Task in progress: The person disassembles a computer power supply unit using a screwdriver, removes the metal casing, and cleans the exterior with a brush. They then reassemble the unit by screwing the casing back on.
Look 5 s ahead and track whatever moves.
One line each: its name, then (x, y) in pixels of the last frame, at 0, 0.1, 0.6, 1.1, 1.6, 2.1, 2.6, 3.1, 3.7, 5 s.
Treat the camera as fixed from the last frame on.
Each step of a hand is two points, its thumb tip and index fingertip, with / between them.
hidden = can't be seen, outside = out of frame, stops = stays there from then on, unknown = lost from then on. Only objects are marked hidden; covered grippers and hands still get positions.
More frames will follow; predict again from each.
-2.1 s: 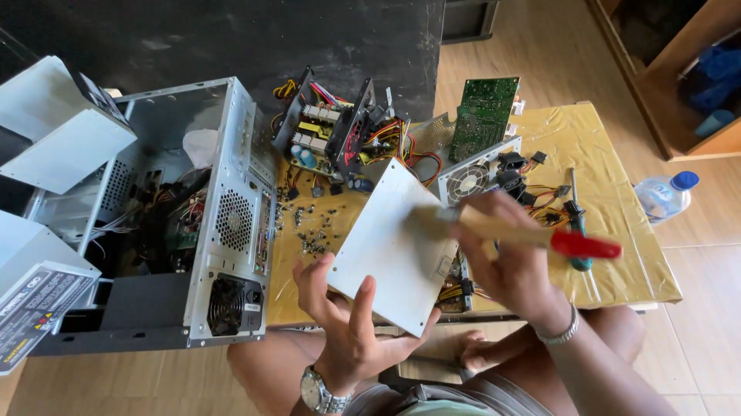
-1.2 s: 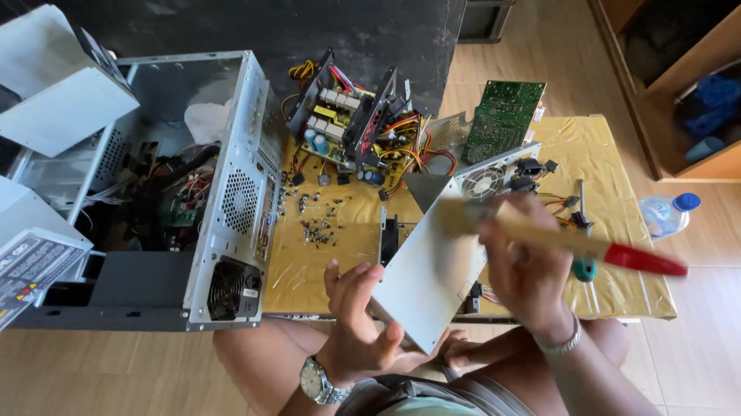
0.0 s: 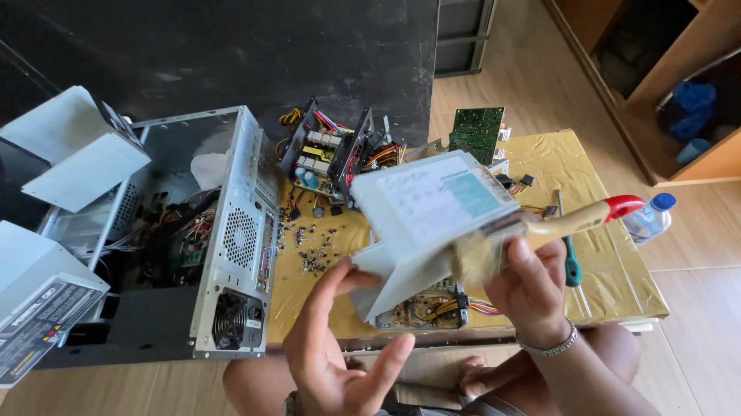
grey metal power supply cover: (428, 225) (401, 248) (391, 260) (390, 276) (389, 268) (392, 266) (380, 275) (369, 283) (363, 269) (389, 257)
wooden paintbrush with red tip: (544, 231) (534, 253) (477, 392) (542, 320) (557, 262) (452, 389) (560, 318) (538, 319) (515, 335) (542, 297)
left hand: (406, 338)/(346, 270) (410, 324)/(391, 267) (421, 327)/(423, 292) (426, 321)/(413, 270) (431, 328)/(431, 278) (426, 334)/(394, 262) unknown
right hand: (515, 243)/(496, 237) (493, 278)/(472, 259) (487, 377)/(442, 336) (482, 293)/(475, 269) (486, 271)/(482, 256) (466, 368)/(441, 326) (496, 298)/(507, 287) (486, 323)/(465, 285) (459, 317)/(446, 292) (469, 279)/(462, 245)

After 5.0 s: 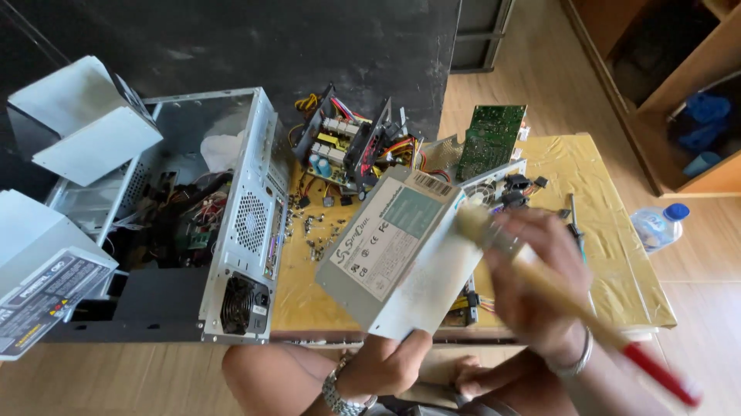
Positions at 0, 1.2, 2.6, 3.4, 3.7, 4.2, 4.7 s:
grey metal power supply cover: (403, 252) (393, 259) (599, 143) (561, 158) stops
wooden paintbrush with red tip: (567, 300) (524, 324) (626, 187) (621, 209) (651, 193) (615, 241) (610, 236)
open power supply unit with fan and wires: (462, 306) (462, 306) (462, 306) (462, 306) (462, 306) (462, 306) (420, 266)
left hand: (421, 325)/(438, 307) (366, 282)/(364, 239) (448, 340)/(454, 326) (457, 340)/(462, 326) (429, 330)/(435, 318) (381, 298)/(365, 266) (407, 321)/(391, 262)
right hand: (491, 278)/(485, 243) (475, 294)/(469, 277) (620, 195)/(604, 184) (611, 187)/(600, 181) (632, 200)/(619, 189) (638, 259)/(626, 232) (572, 275)/(584, 261)

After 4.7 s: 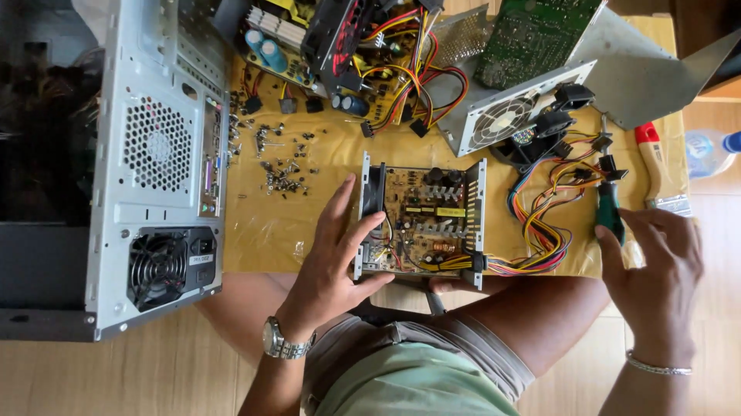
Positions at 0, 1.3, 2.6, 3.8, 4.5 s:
green-handled screwdriver: (608, 194) (680, 309) (677, 300) (705, 281) (670, 263)
open power supply unit with fan and wires: (421, 222) (450, 246) (441, 220) (439, 237) (445, 232)
left hand: (396, 276)/(381, 214) (398, 280)/(409, 276) (467, 268)/(465, 207) (460, 285)/(473, 212) (461, 282)/(472, 208)
right hand: (604, 226)/(625, 212) outside (712, 329)/(729, 288) (739, 290)/outside (725, 277)/(695, 260)

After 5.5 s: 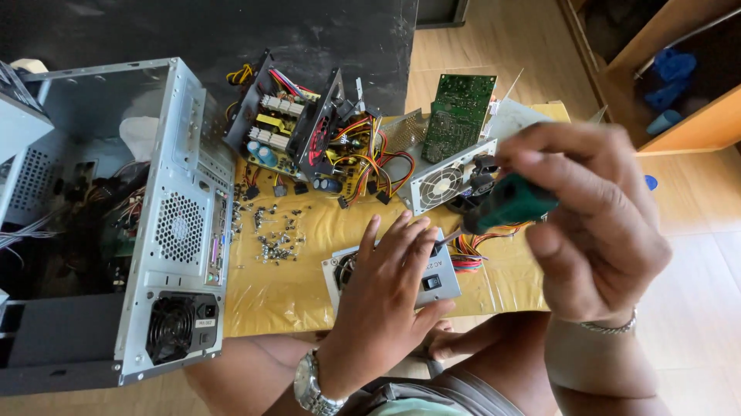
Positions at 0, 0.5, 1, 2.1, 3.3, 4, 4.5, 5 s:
green-handled screwdriver: (496, 209) (499, 216) (490, 227) (441, 210) (462, 194) (470, 197) (483, 193) (511, 202)
open power supply unit with fan and wires: (394, 272) (392, 271) (381, 279) (379, 269) (390, 285) stops
left hand: (456, 303)/(438, 235) (444, 271)/(441, 232) (424, 259)/(428, 235) (416, 243)/(435, 226) (414, 244)/(429, 225) (408, 245)/(427, 229) (421, 246)/(431, 237) (426, 242)/(429, 240)
right hand: (526, 229)/(527, 156) (519, 231)/(523, 165) (471, 239)/(498, 174) (452, 220)/(455, 157) (490, 204)/(498, 134) (501, 207)/(508, 121) (501, 189)/(533, 114) (536, 197)/(586, 118)

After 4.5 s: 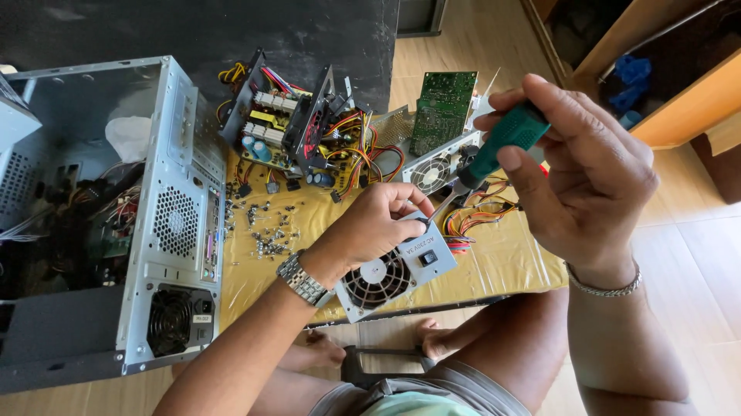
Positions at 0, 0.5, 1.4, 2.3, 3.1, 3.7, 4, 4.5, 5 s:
green-handled screwdriver: (489, 159) (514, 166) (535, 191) (511, 186) (505, 192) (497, 177) (503, 174) (527, 187) (563, 211)
open power supply unit with fan and wires: (390, 268) (393, 275) (401, 287) (393, 282) (391, 281) (390, 280) (394, 282) (410, 280) (435, 279)
left hand: (421, 229)/(430, 220) (425, 225)/(428, 223) (427, 222)/(430, 228) (428, 220)/(431, 218) (428, 220)/(430, 218) (427, 221)/(434, 225) (429, 230)/(436, 228) (429, 223)/(430, 229) (430, 222)/(426, 248)
right hand: (504, 155)/(531, 84) (536, 159)/(578, 84) (554, 190)/(604, 119) (528, 187)/(574, 126) (511, 198)/(558, 138) (523, 182)/(546, 107) (531, 175)/(560, 99) (558, 195)/(597, 123) (578, 216)/(627, 150)

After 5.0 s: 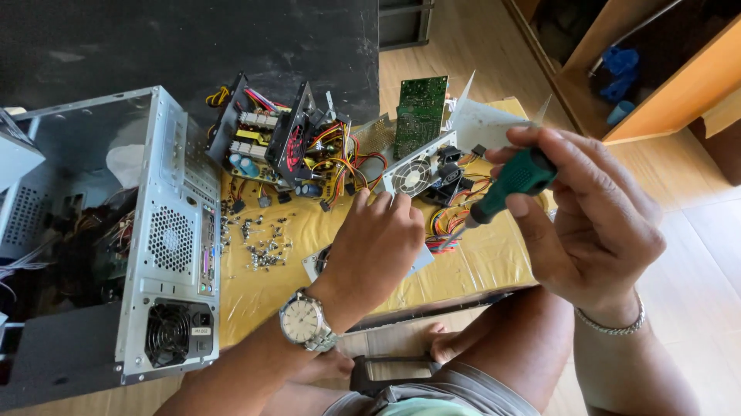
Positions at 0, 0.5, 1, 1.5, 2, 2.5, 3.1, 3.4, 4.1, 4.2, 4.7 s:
green-handled screwdriver: (500, 196) (509, 242) (436, 263) (434, 254) (437, 250) (439, 251) (495, 269) (468, 228) (413, 206) (407, 209) (384, 201)
open power supply unit with fan and wires: (376, 260) (376, 260) (367, 280) (339, 275) (342, 271) (349, 267) (364, 257) (362, 265) stops
left hand: (405, 221)/(402, 246) (381, 206)/(389, 216) (332, 193)/(334, 199) (248, 276)/(250, 269) unknown
right hand: (515, 199)/(547, 135) (515, 246)/(520, 198) (397, 312)/(404, 254) (402, 293)/(398, 248) (405, 289)/(403, 245) (404, 291)/(403, 244) (505, 257)/(509, 189) (486, 228)/(528, 184) (411, 214)/(444, 167) (397, 230)/(435, 172) (368, 204)/(389, 150)

